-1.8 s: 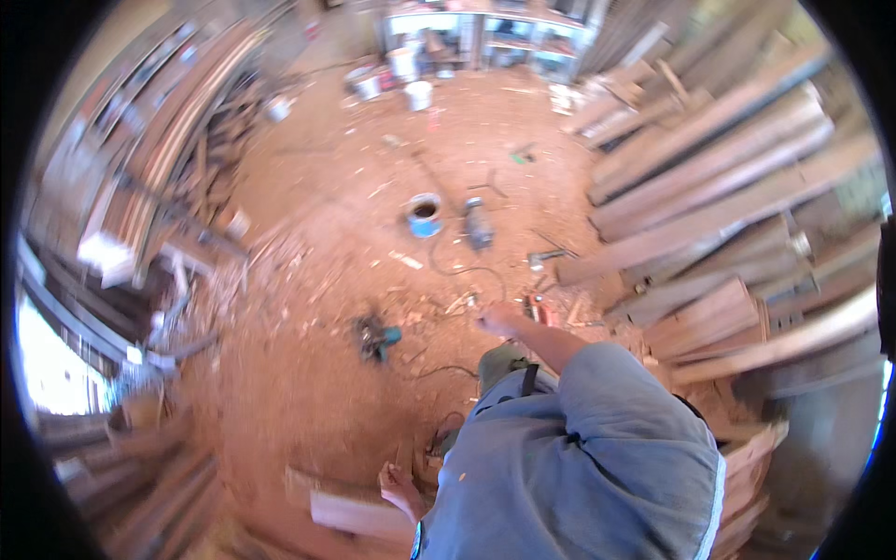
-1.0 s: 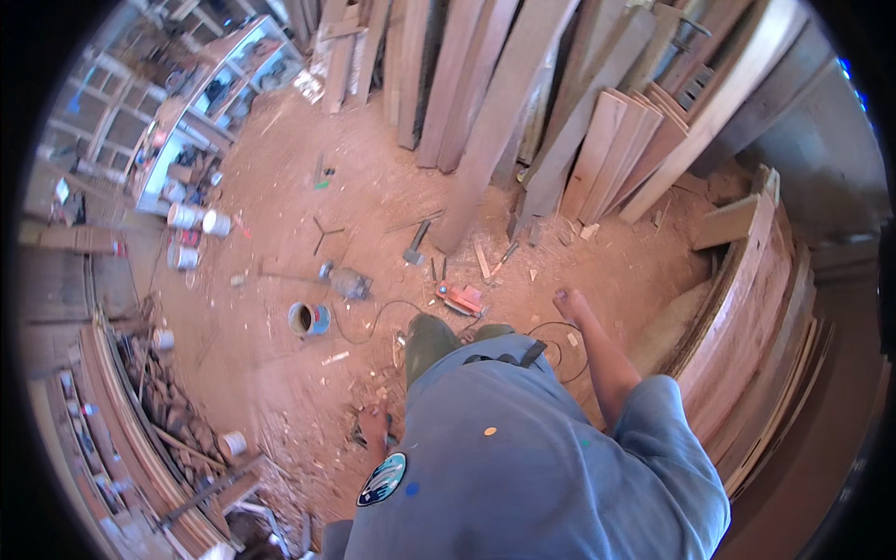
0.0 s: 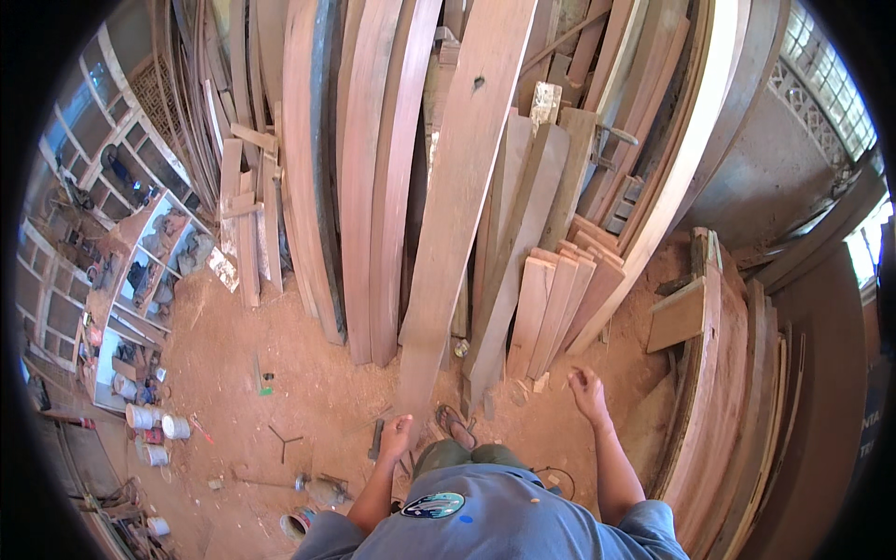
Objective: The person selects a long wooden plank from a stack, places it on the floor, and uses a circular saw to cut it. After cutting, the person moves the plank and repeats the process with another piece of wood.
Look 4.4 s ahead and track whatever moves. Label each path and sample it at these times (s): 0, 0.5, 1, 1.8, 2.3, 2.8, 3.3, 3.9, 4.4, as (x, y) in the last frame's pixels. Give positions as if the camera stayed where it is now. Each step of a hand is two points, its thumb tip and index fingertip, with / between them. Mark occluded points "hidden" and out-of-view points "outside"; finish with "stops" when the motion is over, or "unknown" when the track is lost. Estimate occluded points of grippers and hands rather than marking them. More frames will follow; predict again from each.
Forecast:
long reddish wooden plank with a knot: (468, 140) (468, 140) (484, 54) (495, 73) (526, 75) (639, 143) (768, 262) (834, 416) outside
left hand: (407, 417)/(407, 418) (402, 388)/(400, 389) (438, 267)/(398, 251) (468, 261)/(423, 254) (487, 258)/(439, 252) (536, 331)/(488, 312) (546, 445)/(511, 403) (567, 504)/(566, 459) outside/(597, 541)
right hand: (571, 377)/(575, 368) (558, 145)/(557, 137) (503, 48)/(507, 51) (548, 30)/(517, 35) (570, 14)/(543, 19) (705, 72)/(677, 61) (857, 233)/(826, 193) unknown

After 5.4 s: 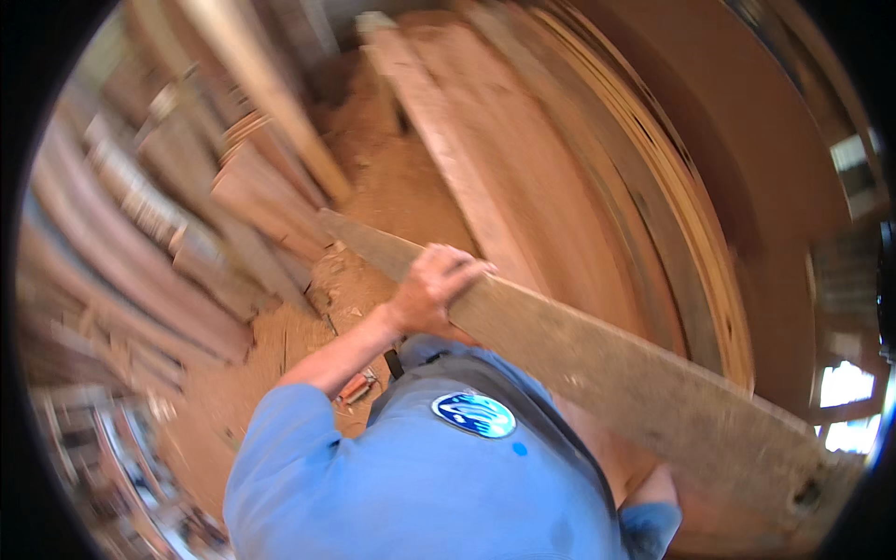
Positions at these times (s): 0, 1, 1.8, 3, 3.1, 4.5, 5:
long reddish wooden plank with a knot: (658, 406) (572, 451) (571, 419) (494, 314) (497, 318) (630, 522) (630, 522)
left hand: (478, 342)/(487, 268) (428, 228)/(472, 198) (436, 178)/(453, 173) (456, 266)/(509, 250) (460, 265)/(513, 249) (597, 438)/(625, 438) (627, 514)/(653, 502)
right hand: (828, 359)/(828, 326) (601, 530)/(608, 505) (556, 436)/(549, 419) (531, 405)/(569, 378) (536, 403)/(573, 376) (478, 451)/(482, 454) (474, 469)/(475, 475)

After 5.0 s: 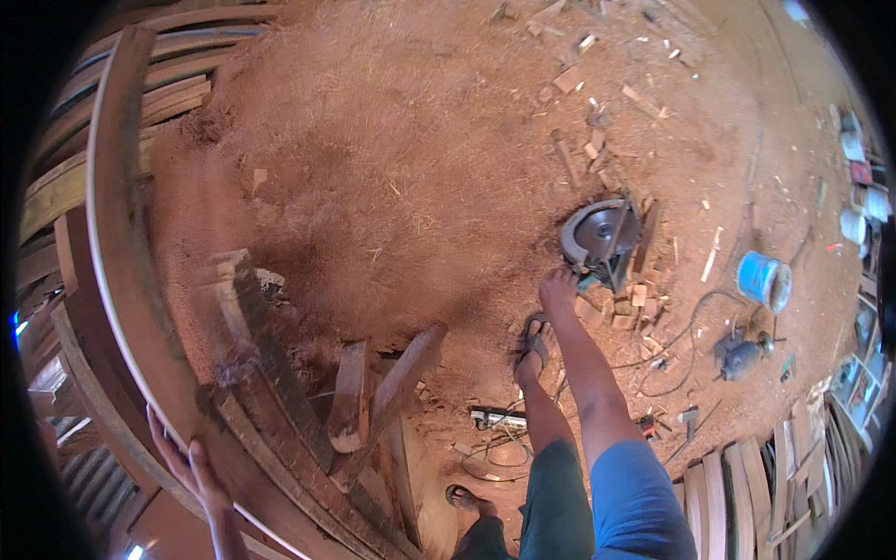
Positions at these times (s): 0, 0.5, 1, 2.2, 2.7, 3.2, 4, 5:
teal and silver circular saw: (605, 241) (661, 276) (743, 422) hidden hidden hidden (137, 15) (136, 21)
left hand: (189, 445)/(152, 406) (213, 432)/(161, 395) (247, 417)/(188, 378) (167, 176)/(167, 250) unknown
right hand: (550, 283)/(554, 263) (625, 305)/(622, 271) (778, 372)/(772, 374) unknown

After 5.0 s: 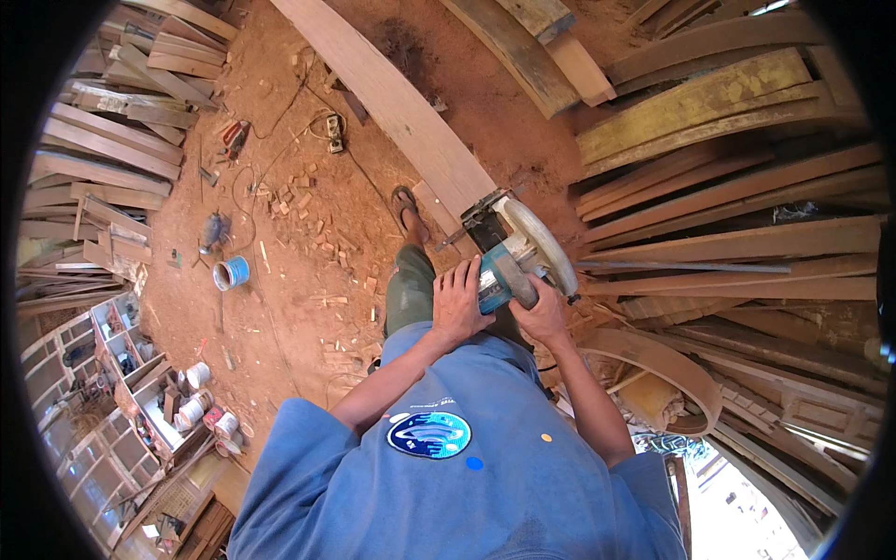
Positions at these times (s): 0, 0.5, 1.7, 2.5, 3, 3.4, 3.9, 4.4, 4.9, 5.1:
teal and silver circular saw: (514, 256) (506, 243) (483, 218) (470, 199) (458, 184) (449, 176) (440, 163) (431, 152) (421, 140) (418, 136)
left hand: (489, 317)/(476, 256) (481, 307)/(467, 245) (459, 280)/(447, 217) (443, 259)/(430, 197) (434, 247)/(419, 186) (424, 237)/(410, 175) (416, 223)/(398, 162) (406, 215)/(389, 151) (392, 203)/(379, 141) (386, 198)/(375, 137)
right hand: (510, 300)/(516, 280) (501, 286)/(507, 267) (476, 257)/(484, 240) (458, 234)/(466, 217) (447, 218)/(456, 202) (434, 207)/(445, 188) (420, 192)/(432, 174) (408, 178)/(420, 161) (396, 164)/(408, 150) (392, 157)/(404, 143)

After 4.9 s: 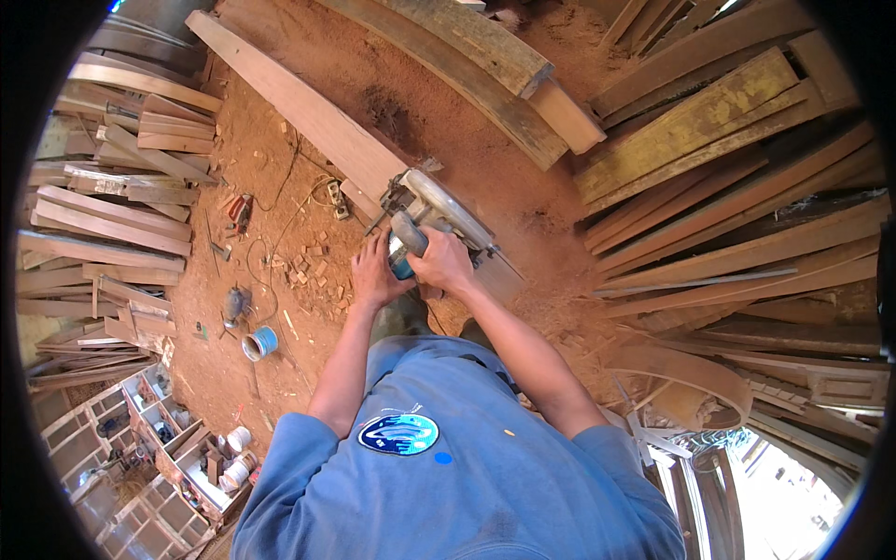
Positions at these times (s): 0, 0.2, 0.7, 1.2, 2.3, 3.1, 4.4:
teal and silver circular saw: (427, 221) (424, 217) (411, 206) (398, 196) (374, 173) (357, 159) (331, 138)
left hand: (411, 283)/(386, 226) (404, 278)/(382, 222) (393, 269)/(370, 213) (381, 257)/(358, 202) (356, 233)/(336, 180) (341, 218)/(320, 167) (318, 193)/(301, 147)
right hand: (409, 254)/(417, 234) (404, 248)/(412, 229) (390, 237)/(399, 215) (375, 225)/(386, 203) (348, 198)/(358, 183) (332, 181)/(340, 169) (306, 155)/(317, 146)

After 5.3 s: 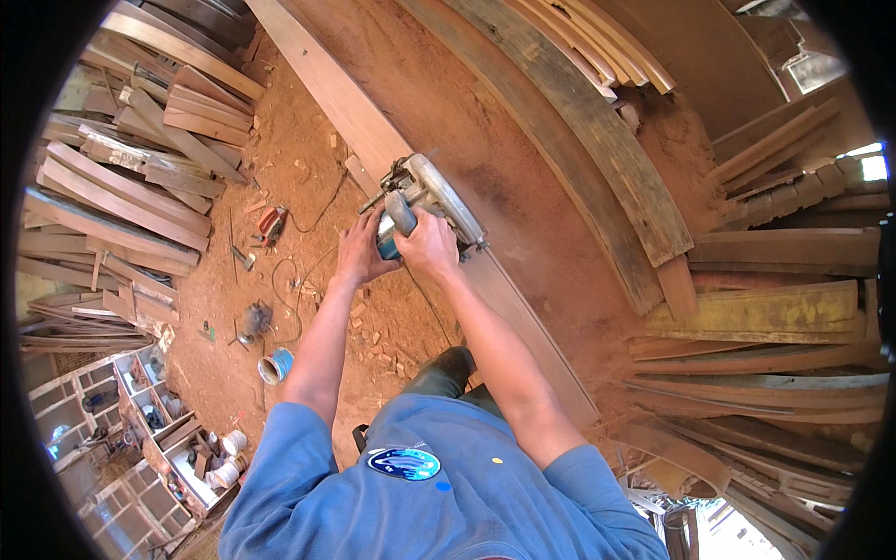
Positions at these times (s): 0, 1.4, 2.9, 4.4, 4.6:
teal and silver circular saw: (423, 207) (392, 173) (368, 144) (344, 116) (340, 111)
left hand: (397, 265)/(380, 204) (369, 231)/(355, 173) (346, 201)/(336, 146) (324, 168)/(317, 116) (318, 162)/(312, 115)
right hand: (397, 231)/(409, 220) (365, 193)/(377, 183) (340, 160)/(354, 153) (321, 127)/(334, 121) (317, 123)/(329, 117)

